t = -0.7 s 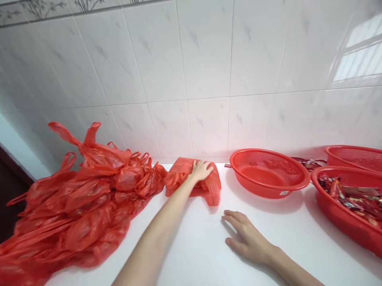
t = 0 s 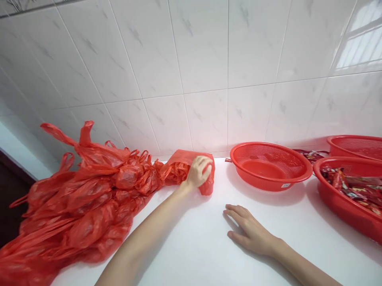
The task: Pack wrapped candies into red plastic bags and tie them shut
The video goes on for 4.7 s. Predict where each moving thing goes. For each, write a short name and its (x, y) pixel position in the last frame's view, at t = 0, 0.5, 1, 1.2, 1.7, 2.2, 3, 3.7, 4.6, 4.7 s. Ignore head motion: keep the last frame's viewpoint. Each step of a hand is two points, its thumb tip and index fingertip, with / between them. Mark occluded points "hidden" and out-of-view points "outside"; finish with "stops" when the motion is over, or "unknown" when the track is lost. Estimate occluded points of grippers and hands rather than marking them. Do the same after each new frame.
red plastic bag with handles: hidden hidden hidden hidden (200, 177) (216, 190) (215, 192) (207, 200) (212, 200) (211, 203)
left hand: (209, 168)/(213, 166) (199, 187)/(202, 188) (204, 182)/(206, 176) (203, 181)/(206, 180) (199, 188)/(203, 189) (212, 217)/(217, 216) (200, 202)/(205, 198) (197, 201)/(208, 201) (201, 203)/(204, 196) (203, 205)/(206, 204)
right hand: (231, 234)/(223, 215) (229, 232)/(223, 213) (231, 214)/(228, 207) (236, 206)/(236, 203) (212, 201)/(212, 185) (223, 194)/(218, 192) (228, 197)/(223, 181) (216, 205)/(216, 208) (227, 199)/(223, 192) (222, 200)/(222, 201)

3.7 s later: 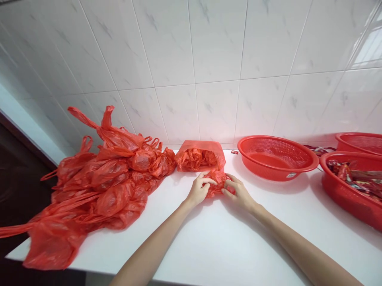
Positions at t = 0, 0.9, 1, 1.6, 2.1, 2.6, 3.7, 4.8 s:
red plastic bag with handles: (215, 184) (219, 184) (219, 187) (221, 183) (223, 187) (225, 193) stops
left hand: (206, 184)/(217, 184) (209, 185)/(212, 180) (212, 187)/(214, 187) (204, 187)/(206, 178) (198, 184)/(206, 187) (204, 207)/(213, 190) (210, 185)/(215, 183) (216, 200)/(223, 194)
right hand: (223, 188)/(224, 191) (233, 184)/(230, 177) (230, 184)/(229, 185) (239, 188)/(234, 178) (252, 193)/(241, 180) (247, 199)/(243, 181) (234, 196)/(233, 189) (237, 200)/(231, 189)

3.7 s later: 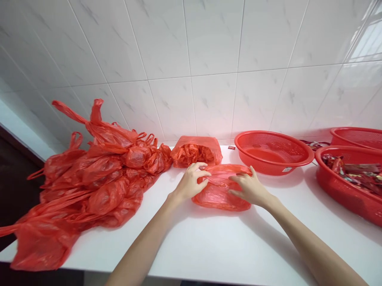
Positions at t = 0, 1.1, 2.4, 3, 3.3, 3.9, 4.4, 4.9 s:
left hand: (206, 181)/(211, 179) (213, 196)/(220, 189) (210, 191)/(215, 186) (205, 188)/(209, 180) (189, 165)/(190, 169) (191, 172)/(191, 175) (192, 174)/(193, 173) (196, 176)/(195, 173)
right hand: (230, 191)/(230, 185) (234, 195)/(228, 185) (236, 197)/(228, 179) (233, 196)/(230, 183) (236, 173)/(240, 179) (248, 172)/(258, 183) stops

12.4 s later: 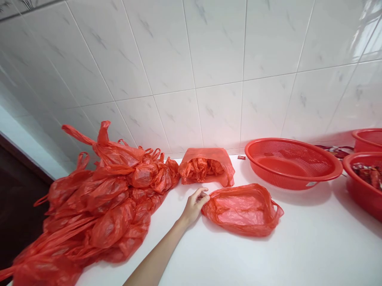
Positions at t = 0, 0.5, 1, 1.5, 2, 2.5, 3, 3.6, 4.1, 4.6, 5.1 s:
red plastic bag with handles: (241, 211) (240, 209) (240, 212) (238, 211) (238, 210) (238, 207) (239, 208) (239, 207) (239, 208) (241, 199) (238, 201)
handful of wrapped candies: hidden (334, 168) (240, 191) (237, 208) (239, 209) (239, 209) (239, 209) (239, 209) (239, 209) (238, 203) (228, 201)
left hand: (209, 197)/(209, 192) (209, 196)/(209, 191) (209, 196)/(209, 191) (209, 196)/(209, 191) (209, 196)/(209, 191) (209, 196)/(209, 191) (211, 199)/(209, 191) (207, 197)/(207, 188) (212, 201)/(214, 192) (207, 203)/(209, 185) (201, 195)/(202, 180)

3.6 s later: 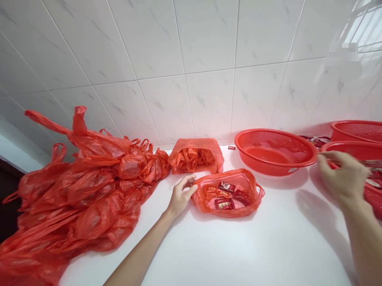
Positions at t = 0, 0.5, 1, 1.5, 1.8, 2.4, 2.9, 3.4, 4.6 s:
red plastic bag with handles: (227, 194) (227, 194) (228, 186) (225, 188) (223, 190) (215, 174) (217, 182) (220, 183) (235, 191)
handful of wrapped candies: (226, 196) (226, 196) (225, 190) (216, 188) (218, 193) hidden hidden hidden hidden
left hand: (197, 186)/(196, 178) (201, 190)/(204, 181) (196, 192)/(199, 174) (190, 184)/(191, 170) (186, 181)/(184, 167) (172, 142)/(167, 127) (175, 138)/(193, 123) (172, 132)/(180, 131) (216, 165)/(204, 135)
right hand: (313, 155)/(308, 156) (248, 188)/(246, 171) (257, 180)/(251, 162) (260, 174)/(258, 161) (258, 174)/(255, 165) (273, 127)/(275, 119) (264, 122)/(270, 119) (260, 129)/(261, 127) (324, 204)/(255, 143)

